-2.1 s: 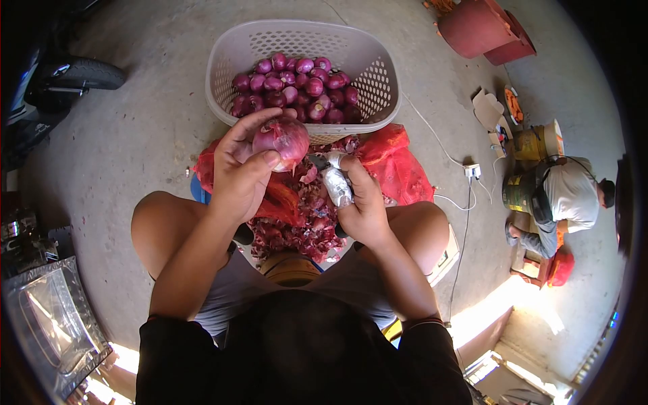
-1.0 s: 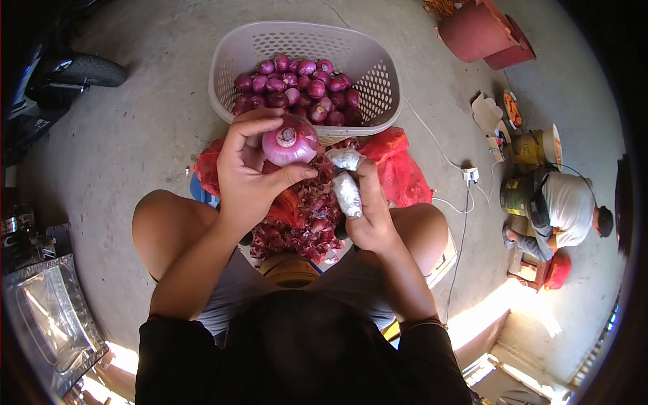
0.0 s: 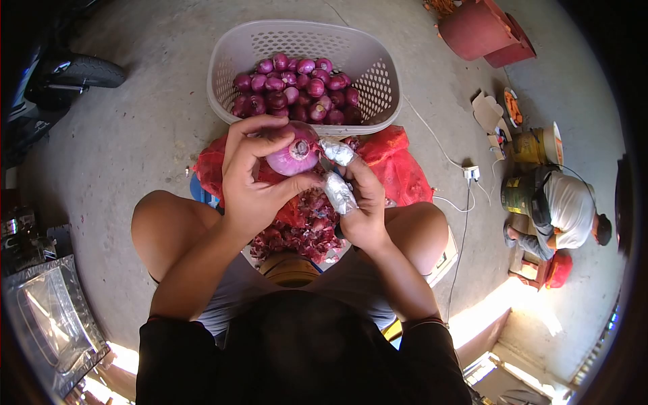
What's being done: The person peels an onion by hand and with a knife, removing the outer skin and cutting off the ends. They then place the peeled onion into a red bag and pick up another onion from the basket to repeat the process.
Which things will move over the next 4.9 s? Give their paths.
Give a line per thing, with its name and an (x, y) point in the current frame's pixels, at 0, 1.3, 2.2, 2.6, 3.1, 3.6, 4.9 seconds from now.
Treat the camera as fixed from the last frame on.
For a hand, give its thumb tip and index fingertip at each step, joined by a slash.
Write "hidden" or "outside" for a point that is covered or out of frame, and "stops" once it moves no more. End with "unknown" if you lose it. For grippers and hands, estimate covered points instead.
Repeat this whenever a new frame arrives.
red onion: (294, 149) (294, 147) (272, 134) (276, 139) (292, 154) (283, 143) (308, 164)
small knife with blue and black handle: (334, 168) hidden hidden (343, 190) (335, 172) hidden (345, 175)
left hand: (318, 182)/(288, 139) (307, 174)/(278, 129) (244, 136)/(251, 116) (278, 149)/(256, 118) (314, 183)/(275, 135) (284, 154)/(263, 118) (280, 143)/(305, 137)
right hand: (325, 187)/(329, 150) (349, 166)/(351, 135) (353, 166)/(353, 137) (338, 205)/(333, 164) (320, 192)/(330, 152) (332, 182)/(340, 145) (328, 187)/(340, 168)

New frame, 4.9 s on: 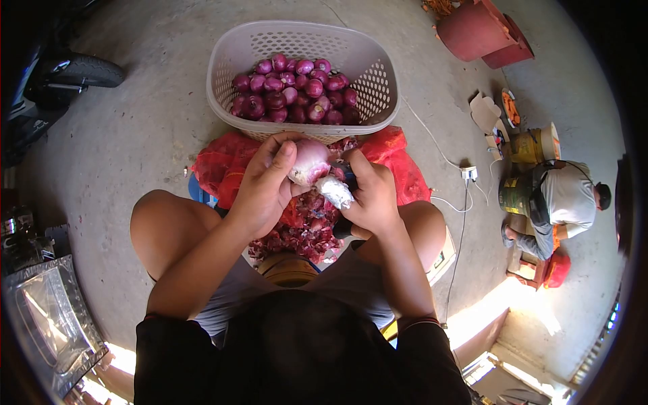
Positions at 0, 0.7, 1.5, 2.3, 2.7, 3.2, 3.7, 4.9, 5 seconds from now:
red onion: (308, 162) (312, 166) (299, 159) (290, 159) (283, 153) (290, 159) (288, 162) (292, 170) (287, 170)
small knife with blue and black handle: (344, 174) (343, 186) (348, 176) (347, 187) (347, 193) (345, 187) hidden hidden hidden
left hand: (281, 141)/(305, 136) (286, 145)/(308, 140) (287, 148)/(291, 134) (282, 155)/(285, 132) (267, 141)/(278, 128) (288, 148)/(292, 127) (308, 180)/(287, 138) (317, 195)/(291, 157) (312, 193)/(282, 154)
right hand: (327, 185)/(339, 166) (330, 195)/(345, 182) (326, 200)/(340, 169) (315, 213)/(316, 196) (342, 207)/(328, 184) (349, 198)/(345, 183) (348, 191)/(340, 159) (335, 176)/(332, 148) (331, 175)/(328, 149)

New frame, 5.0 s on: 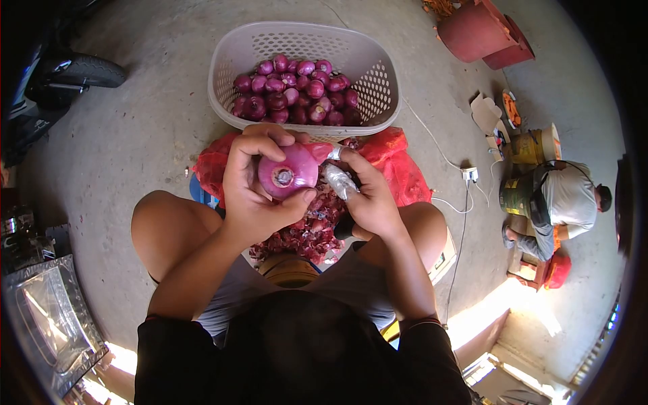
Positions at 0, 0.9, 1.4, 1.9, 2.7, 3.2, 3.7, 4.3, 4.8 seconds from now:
red onion: (289, 171) (288, 175) (272, 153) (281, 153) (276, 139) (298, 149) (301, 151) (297, 150) (284, 141)
small knife with blue and black handle: hidden hidden hidden hidden hidden (335, 181) (338, 173) (347, 174) (353, 174)
left hand: (314, 193)/(284, 155) (309, 197)/(285, 156) (257, 147)/(269, 119) (256, 134)/(284, 124) (238, 124)/(292, 119) (263, 137)/(314, 128) (267, 136)/(321, 132) (262, 133)/(318, 133) (254, 127)/(297, 125)
right hand: (332, 176)/(330, 150) (335, 177)/(333, 152) (323, 207)/(334, 151) (326, 202)/(325, 167) (326, 205)/(325, 160) (318, 195)/(324, 158) (321, 187)/(333, 158) (350, 179)/(356, 144) (335, 187)/(348, 151)

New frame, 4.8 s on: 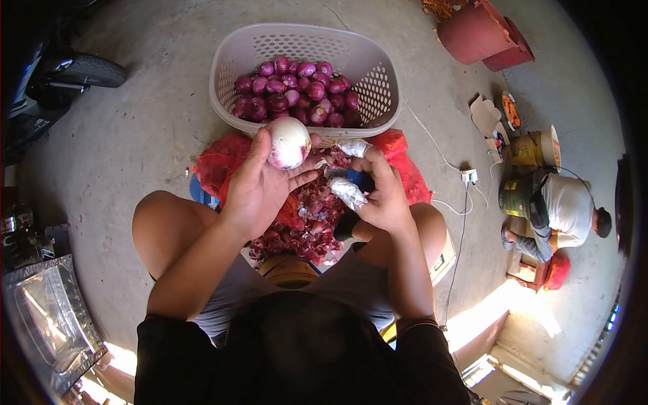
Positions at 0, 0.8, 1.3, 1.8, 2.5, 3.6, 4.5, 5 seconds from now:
red onion: (287, 143) (306, 164) (311, 165) (312, 173) (293, 120) (344, 103) stops
small knife with blue and black handle: (354, 176) (362, 171) (357, 184) (354, 189) (354, 179) (343, 177) (355, 174) (355, 176)
left hand: (257, 129)/(299, 127) (322, 187)/(313, 136) (323, 197)/(316, 138) (325, 206)/(322, 144) (287, 106)/(289, 113) (251, 181)/(246, 181) (248, 185)/(245, 185) (244, 187)/(242, 186)
right hand: (337, 188)/(350, 153) (350, 186)/(360, 153) (345, 198)/(350, 152) (341, 205)/(338, 162) (344, 192)/(348, 158) (345, 194)/(343, 166) (357, 188)/(361, 169) (355, 190)/(356, 172)

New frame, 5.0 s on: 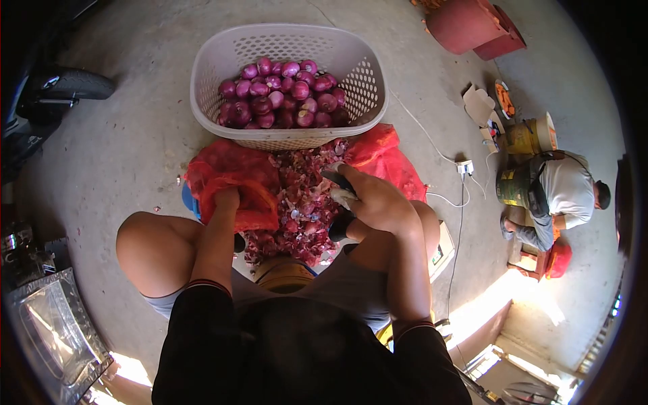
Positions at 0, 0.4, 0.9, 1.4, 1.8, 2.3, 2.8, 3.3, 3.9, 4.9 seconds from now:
red onion: hidden hidden hidden (305, 198) (304, 210) (307, 214) (313, 202) (300, 207) (295, 215) (288, 205)
small knife with blue and black handle: (337, 179) (339, 181) (334, 180) (339, 178) (329, 195) (331, 196) (348, 203) (336, 206) (337, 212) (336, 186)
left hand: (234, 192)/(233, 191) (233, 194)/(232, 193) (261, 205)/(261, 196) (299, 217)/(313, 178) (292, 223)/(306, 170) (290, 228)/(316, 165) (304, 203)/(316, 168) (283, 183)/(306, 179) (271, 180)/(307, 189) (269, 172)/(295, 165)
right hand: (337, 194)/(338, 174) (338, 196)/(340, 175) (337, 196)/(336, 172) (351, 198)/(341, 165) (343, 209)/(334, 172) (335, 214)/(323, 183) (341, 226)/(332, 182) (328, 225)/(323, 183) (320, 231)/(317, 193) (330, 205)/(324, 175)

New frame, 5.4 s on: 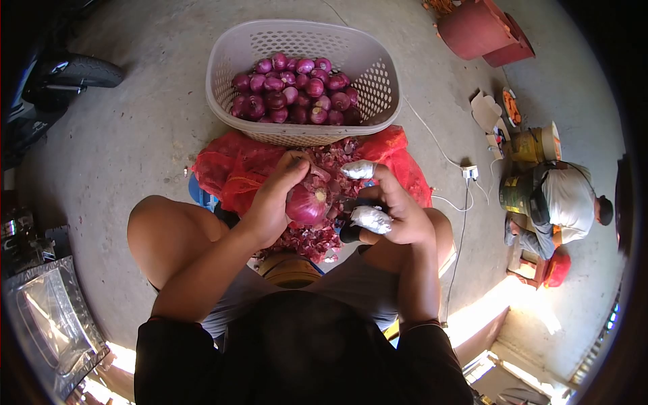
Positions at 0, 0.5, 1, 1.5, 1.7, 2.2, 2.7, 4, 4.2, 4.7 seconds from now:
red onion: (308, 201) (302, 210) (302, 219) (309, 216) (316, 220) (328, 191) (346, 186) (319, 173) (319, 176) (323, 182)
small knife with blue and black handle: (362, 202) (340, 212) (341, 214) (366, 186) (359, 190) (348, 183) (377, 178) (380, 172) (385, 179) (386, 181)
left hand: (298, 160)/(315, 163) (294, 157)/(317, 169) (311, 176)/(332, 201) (312, 185)/(329, 177) (324, 192)/(333, 189) (310, 165)/(320, 161) (331, 210)/(324, 166) (333, 204)/(316, 146) (333, 210)/(322, 150) (331, 207)/(334, 156)
right hand: (357, 221)/(349, 176) (339, 231)/(327, 191) (345, 234)/(327, 207) (361, 203)/(352, 176) (368, 209)/(355, 182) (325, 213)/(343, 157) (358, 183)/(356, 156) (345, 184)/(356, 155) (348, 189)/(360, 159) (349, 197)/(368, 152)

